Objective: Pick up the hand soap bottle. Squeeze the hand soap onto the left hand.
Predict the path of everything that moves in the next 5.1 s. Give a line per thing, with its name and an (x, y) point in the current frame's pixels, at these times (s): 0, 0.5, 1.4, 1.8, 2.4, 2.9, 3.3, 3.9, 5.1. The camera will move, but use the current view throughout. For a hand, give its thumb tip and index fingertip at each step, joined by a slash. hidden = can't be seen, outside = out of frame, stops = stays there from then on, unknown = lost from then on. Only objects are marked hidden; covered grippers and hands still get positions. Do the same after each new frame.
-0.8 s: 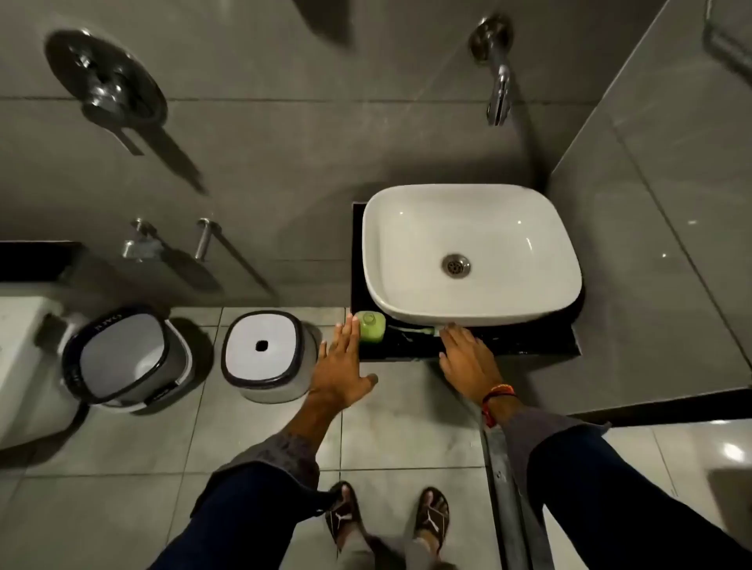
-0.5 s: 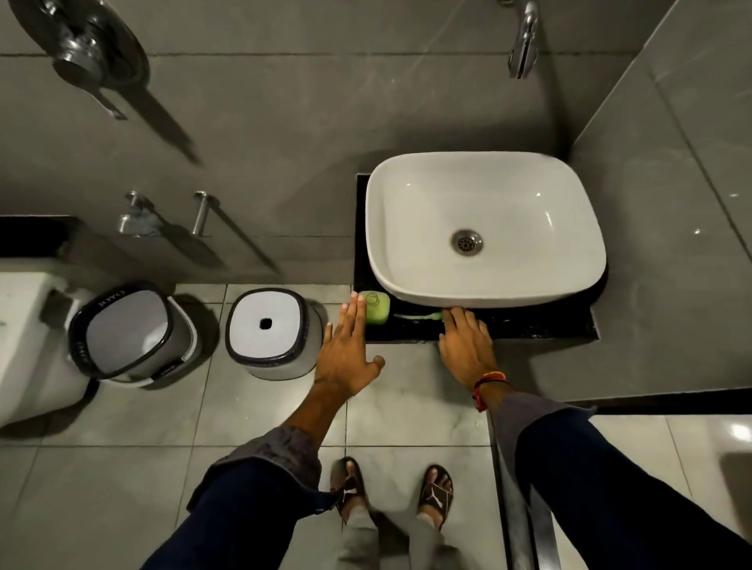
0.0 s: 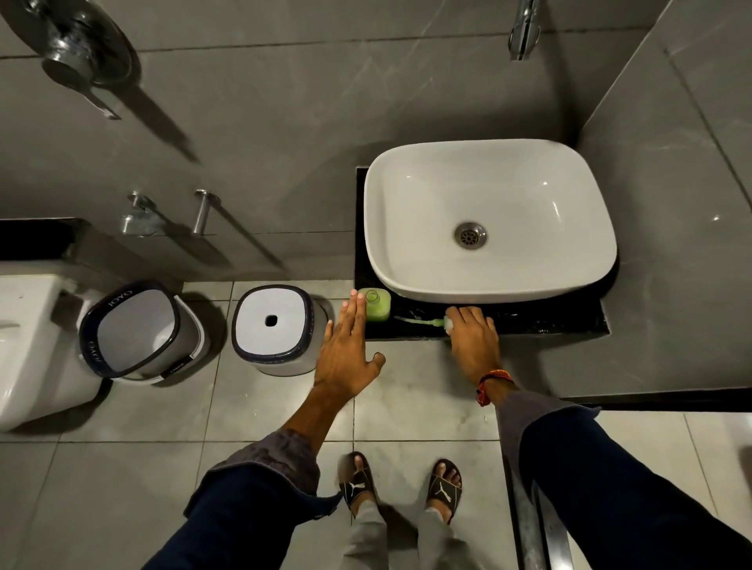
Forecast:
soap pump head with tube: (442, 323) (428, 302) (370, 293) (363, 292) (363, 288) (366, 292) stops
right hand: (457, 330)/(451, 317) (425, 309)/(429, 291) (366, 296)/(379, 285) (361, 298)/(378, 290) (355, 292)/(373, 286) (359, 298)/(379, 292) (355, 298)/(377, 289) (358, 296)/(379, 298) (368, 304)/(376, 293)

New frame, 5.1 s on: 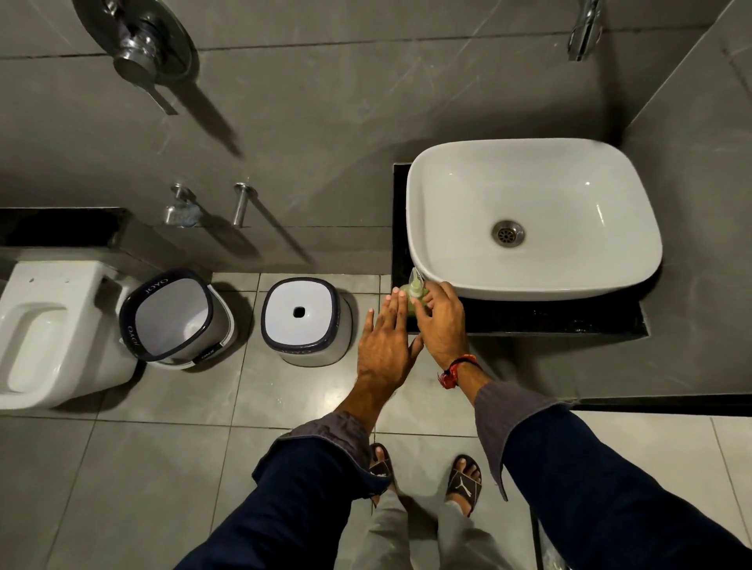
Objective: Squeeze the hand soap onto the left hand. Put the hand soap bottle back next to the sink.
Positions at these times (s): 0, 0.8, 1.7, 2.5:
left hand: (427, 333)/(400, 293) (423, 336)/(401, 293) (432, 335)/(403, 289) (403, 309)/(404, 291)
right hand: (412, 298)/(420, 288) (417, 296)/(419, 265) (414, 284)/(437, 293) (429, 303)/(421, 307)

